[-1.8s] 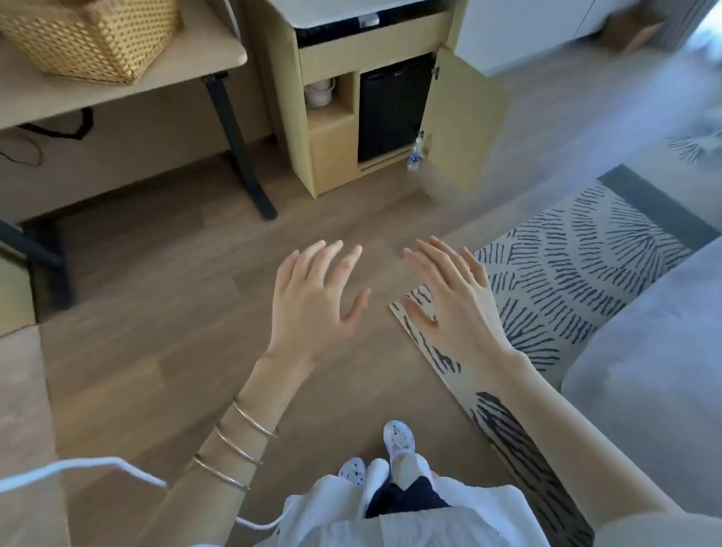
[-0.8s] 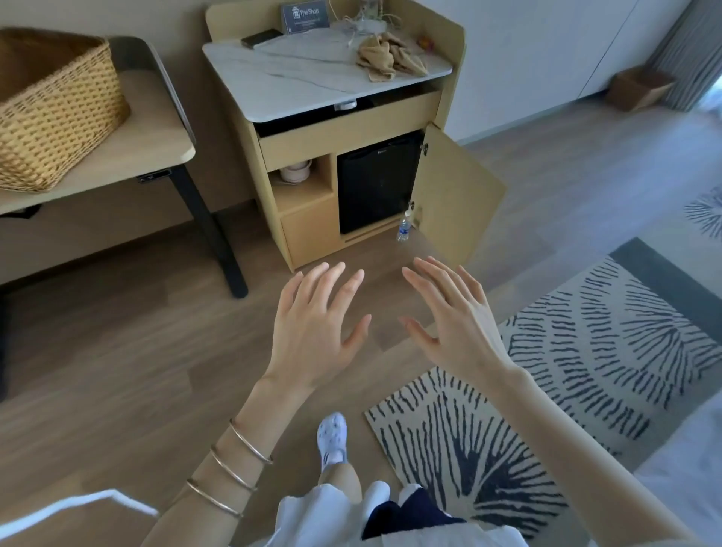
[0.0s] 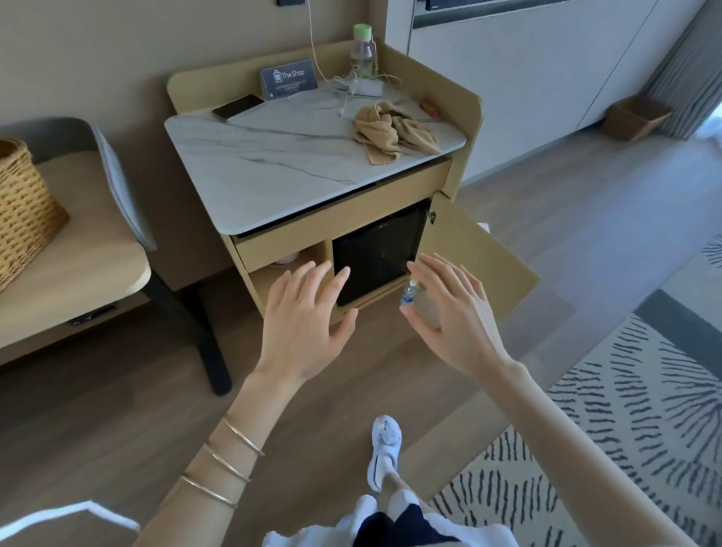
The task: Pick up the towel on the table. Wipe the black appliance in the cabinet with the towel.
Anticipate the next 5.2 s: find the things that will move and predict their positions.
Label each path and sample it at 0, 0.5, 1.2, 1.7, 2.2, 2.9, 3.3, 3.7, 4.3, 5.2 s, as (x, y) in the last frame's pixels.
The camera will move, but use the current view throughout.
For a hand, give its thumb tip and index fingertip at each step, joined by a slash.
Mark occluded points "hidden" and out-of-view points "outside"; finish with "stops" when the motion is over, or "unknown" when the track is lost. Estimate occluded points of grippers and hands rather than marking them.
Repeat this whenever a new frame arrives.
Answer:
tan towel: (393, 131) (393, 131) (393, 131) (393, 131) (379, 137) (382, 153) (377, 153) (407, 188) (433, 250) (390, 290)
left hand: (350, 306)/(338, 273) (367, 180)/(354, 165) (358, 121)/(353, 115) (371, 130)/(368, 116) (351, 145)/(347, 135) (369, 148)/(364, 144) (345, 146)/(343, 143) (357, 184)/(359, 178) (381, 244)/(384, 235) (357, 281)/(358, 271)
right hand: (406, 302)/(411, 265) (407, 163)/(411, 137) (389, 117)/(395, 100) (391, 119)/(404, 105) (367, 128)/(365, 119) (373, 155)/(361, 122) (364, 149)/(362, 134) (397, 182)/(400, 170) (424, 241)/(425, 231) (386, 288)/(389, 278)

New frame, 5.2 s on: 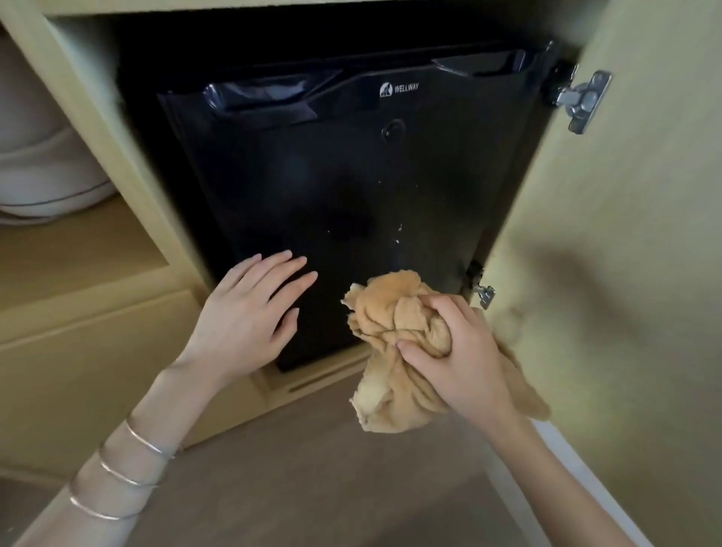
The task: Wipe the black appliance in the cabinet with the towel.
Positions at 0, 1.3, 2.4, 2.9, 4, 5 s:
tan towel: (412, 350) (347, 249) (362, 251) (384, 250) (445, 177) (406, 248)
left hand: (294, 304)/(306, 273) (220, 243)/(232, 198) (277, 207)/(288, 146) (314, 211)/(330, 158) (318, 205)/(339, 156) (286, 278)/(305, 236)
right hand: (396, 345)/(411, 306) (326, 238)/(353, 203) (344, 234)/(372, 201) (372, 218)/(405, 203) (448, 144)/(477, 116) (403, 221)/(427, 196)

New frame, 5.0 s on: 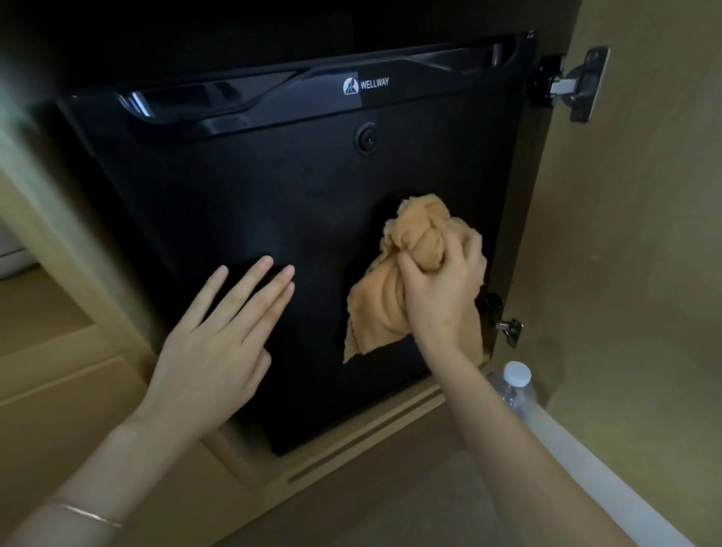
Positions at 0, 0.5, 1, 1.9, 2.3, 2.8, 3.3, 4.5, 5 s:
tan towel: (406, 280) (358, 227) (321, 271) (387, 348) (393, 256) (436, 290) (388, 293) (433, 355) (436, 265)
left hand: (259, 330)/(281, 275) (216, 329)/(234, 270) (201, 335)/(216, 266) (260, 306)/(279, 249) (291, 307)/(307, 254) (280, 314)/(301, 258) (229, 352)/(243, 301) (260, 327)/(274, 276) (299, 311)/(312, 262)
right hand: (397, 247)/(422, 214) (330, 195)/(351, 165) (302, 236)/(302, 201) (387, 315)/(394, 288) (396, 213)/(414, 184) (445, 247)/(459, 238) (383, 263)/(391, 231) (429, 333)/(434, 299) (408, 250)/(411, 203)

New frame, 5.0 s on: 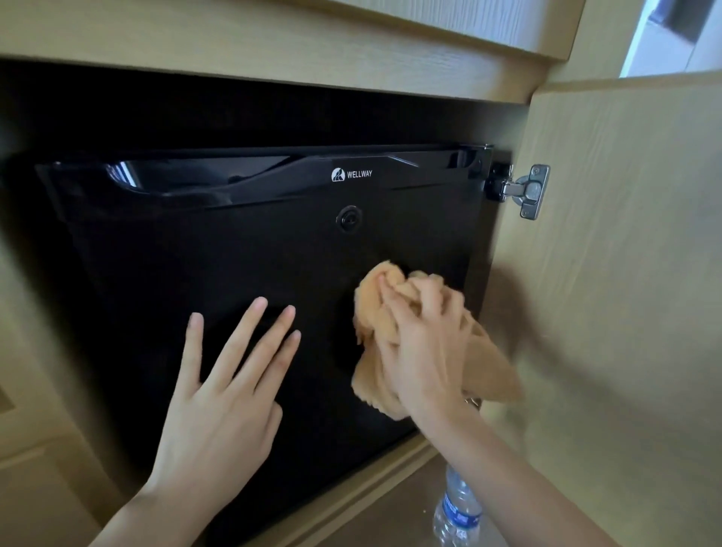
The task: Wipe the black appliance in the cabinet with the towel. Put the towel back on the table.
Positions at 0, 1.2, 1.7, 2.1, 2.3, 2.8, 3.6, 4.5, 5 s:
tan towel: (406, 338) (371, 398) (328, 498) (398, 343) (314, 470) outside outside hidden outside
left hand: (264, 386)/(281, 331) (249, 402)/(268, 339) (179, 483)/(199, 411) (184, 502)/(204, 427) (154, 534)/(173, 434) outside/(211, 480) (399, 480)/(391, 424) unknown
right hand: (379, 322)/(384, 277) (321, 392)/(311, 348) (293, 492)/(282, 440) (397, 325)/(426, 289) (272, 492)/(251, 436) outside/(306, 514) (531, 503)/(516, 402) unknown

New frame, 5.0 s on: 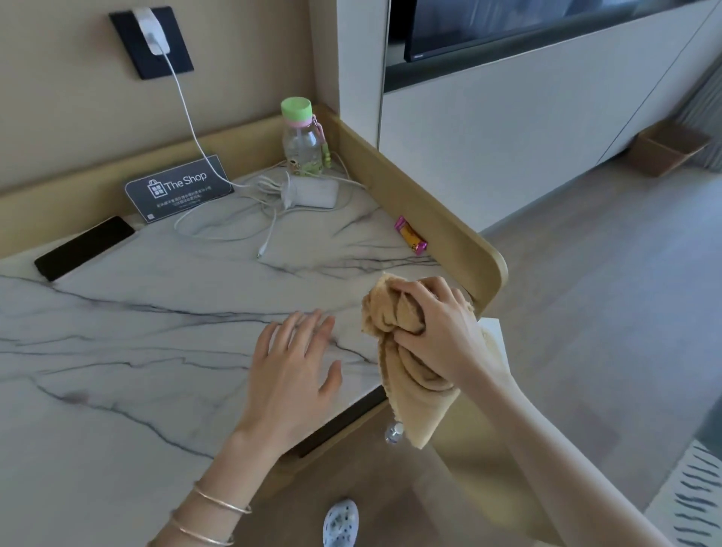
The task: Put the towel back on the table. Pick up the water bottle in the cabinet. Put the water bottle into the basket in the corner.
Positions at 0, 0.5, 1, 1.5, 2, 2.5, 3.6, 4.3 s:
tan towel: (415, 355) (388, 322) (378, 309) stops
clear water bottle with blue label: (394, 432) (394, 432) (394, 432) (394, 432) (394, 432) (394, 432) (425, 497) outside
left hand: (333, 359)/(322, 327) (310, 330)/(308, 310) (331, 342)/(328, 315) (399, 480)/(389, 427) (390, 504)/(384, 465) (372, 474)/(367, 455) (379, 514)/(373, 482) outside/(517, 517)
right hand: (397, 329)/(393, 282) (350, 291)/(357, 252) (387, 325)/(395, 281) (493, 492)/(495, 432) (454, 517)/(460, 472) (401, 464)/(408, 442) (419, 502)/(436, 465) outside/(679, 535)

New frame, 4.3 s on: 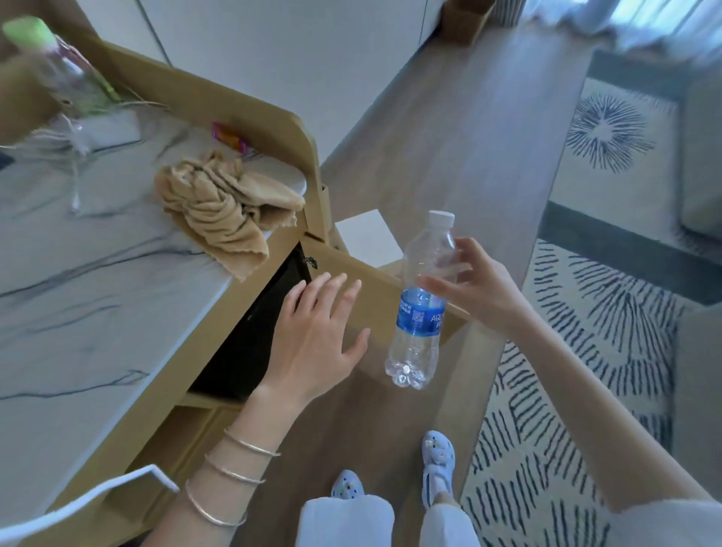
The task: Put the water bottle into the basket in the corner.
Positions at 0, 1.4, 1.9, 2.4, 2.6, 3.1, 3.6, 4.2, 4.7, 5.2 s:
clear water bottle with blue label: (422, 302) (629, 97) (604, 28) outside outside outside outside outside outside outside
left hand: (362, 325)/(349, 286) (572, 121)/(546, 109) (550, 54)/(528, 47) outside outside outside outside outside outside outside
right hand: (417, 277)/(439, 241) (637, 54)/(624, 61) outside outside outside outside outside outside outside outside

